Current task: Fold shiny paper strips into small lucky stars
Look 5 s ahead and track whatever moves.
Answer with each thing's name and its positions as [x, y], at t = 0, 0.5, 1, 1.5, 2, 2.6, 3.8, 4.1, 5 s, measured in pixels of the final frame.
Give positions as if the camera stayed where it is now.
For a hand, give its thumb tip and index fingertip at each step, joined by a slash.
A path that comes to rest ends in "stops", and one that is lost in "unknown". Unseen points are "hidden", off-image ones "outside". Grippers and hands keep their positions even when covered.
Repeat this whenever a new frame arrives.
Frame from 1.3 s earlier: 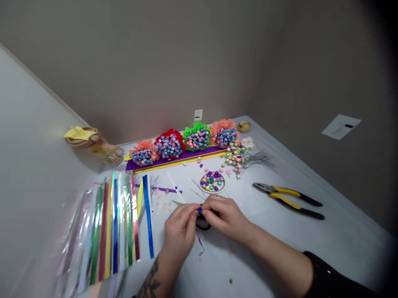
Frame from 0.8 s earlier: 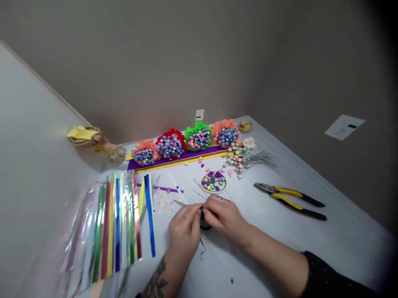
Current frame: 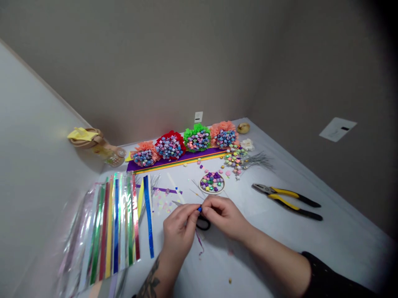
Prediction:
small blue paper star: [200, 209] [200, 210] [200, 209] [201, 211] [199, 208] [223, 175] hidden hidden hidden
shiny blue paper strip: [149, 216] [149, 216] [149, 216] [149, 216] [149, 216] [149, 216] [149, 216] [139, 221] [144, 212]
left hand: [195, 212]/[201, 208] [197, 212]/[202, 209] [196, 209]/[200, 207] [197, 212]/[203, 209] [195, 211]/[199, 209] [189, 207]/[182, 201] [173, 228]/[171, 221] [151, 248]/[147, 234] [139, 231]/[142, 227]
right hand: [203, 209]/[205, 217] [206, 212]/[205, 220] [207, 211]/[205, 217] [207, 213]/[205, 220] [206, 212]/[202, 211] [226, 178]/[224, 178] [224, 182]/[221, 179] [221, 191]/[219, 188] [216, 244]/[212, 245]

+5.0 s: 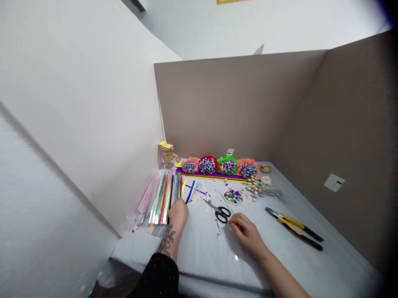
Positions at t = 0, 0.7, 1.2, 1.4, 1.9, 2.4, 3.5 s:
shiny blue paper strip: [190, 192] [193, 189] [198, 210] [211, 221] [253, 224] [258, 231] [264, 229]
left hand: [182, 204]/[183, 205] [186, 204]/[191, 197] [201, 207]/[193, 202] [211, 226]/[204, 218] [197, 214]/[193, 214] [189, 196]/[185, 191] [186, 201]/[185, 208]
right hand: [233, 223]/[230, 225] [235, 227]/[231, 229] [230, 227]/[228, 230] [219, 228]/[216, 224] [246, 235]/[244, 237] [250, 234]/[249, 238] [261, 227]/[263, 233]

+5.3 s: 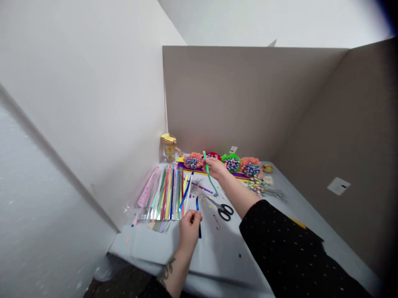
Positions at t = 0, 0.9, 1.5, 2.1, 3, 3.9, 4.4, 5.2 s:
shiny blue paper strip: [198, 207] [217, 193] [225, 188] [227, 195] [225, 193] [225, 191] [221, 188] [222, 194]
green and silver paper strip: [208, 174] [189, 196] stops
left hand: [199, 212]/[201, 219] [217, 189]/[215, 189] [216, 187]/[210, 181] [224, 197]/[228, 196] [223, 195]/[225, 194] [226, 191]/[224, 193] [221, 190]/[219, 195] [218, 192]/[219, 194]
right hand: [206, 157]/[204, 158] [223, 201]/[222, 196] [230, 196]/[230, 195] [231, 198]/[228, 198] [231, 196]/[233, 196] [228, 197]/[227, 200] [226, 207]/[227, 211] [229, 198]/[224, 198]

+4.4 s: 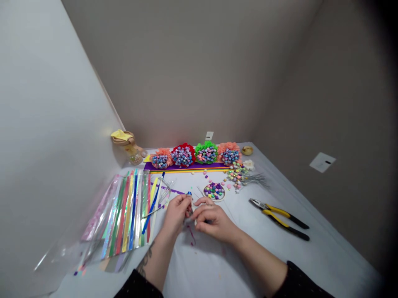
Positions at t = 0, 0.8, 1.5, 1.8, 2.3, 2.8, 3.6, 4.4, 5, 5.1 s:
shiny blue paper strip: [190, 196] [193, 202] [199, 200] [203, 203] [193, 185] [198, 195] [203, 197] [206, 197] stops
left hand: [191, 197]/[190, 203] [188, 199]/[190, 202] [197, 203]/[199, 207] [198, 207]/[202, 211] [195, 204]/[194, 209] unknown
right hand: [195, 226]/[197, 231] [199, 210]/[194, 209] [202, 207]/[201, 201] [212, 199]/[207, 189] [205, 203]/[203, 200] [201, 207]/[204, 209] [204, 201]/[205, 203] [202, 203]/[204, 205] [202, 201]/[210, 207] [204, 199]/[211, 206]

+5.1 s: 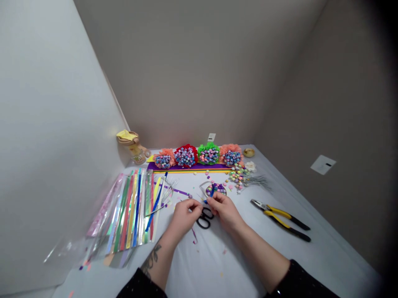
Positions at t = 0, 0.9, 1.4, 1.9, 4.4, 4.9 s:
shiny blue paper strip: [210, 194] [206, 199] [200, 197] [208, 200] hidden [203, 198]
right hand: [206, 198]/[213, 205] [205, 205]/[202, 202] [202, 205]/[206, 210] [206, 198]/[213, 206] unknown

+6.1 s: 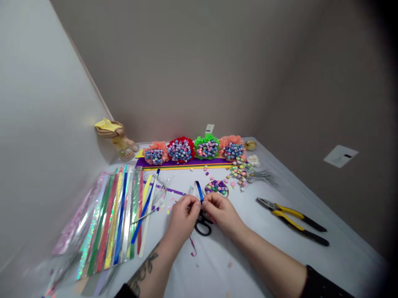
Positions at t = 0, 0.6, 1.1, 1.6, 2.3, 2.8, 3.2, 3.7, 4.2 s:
left hand: [198, 202]/[199, 207] [197, 204]/[198, 209] [200, 204]/[199, 211] [199, 205]/[197, 212] [199, 207]/[200, 215] stops
right hand: [202, 202]/[206, 206] [203, 207]/[204, 209] [204, 207]/[207, 209] [202, 209]/[206, 212] [204, 210]/[207, 213] [206, 205]/[209, 209] [203, 206]/[207, 212] [204, 207]/[207, 212] [204, 211]/[208, 213]

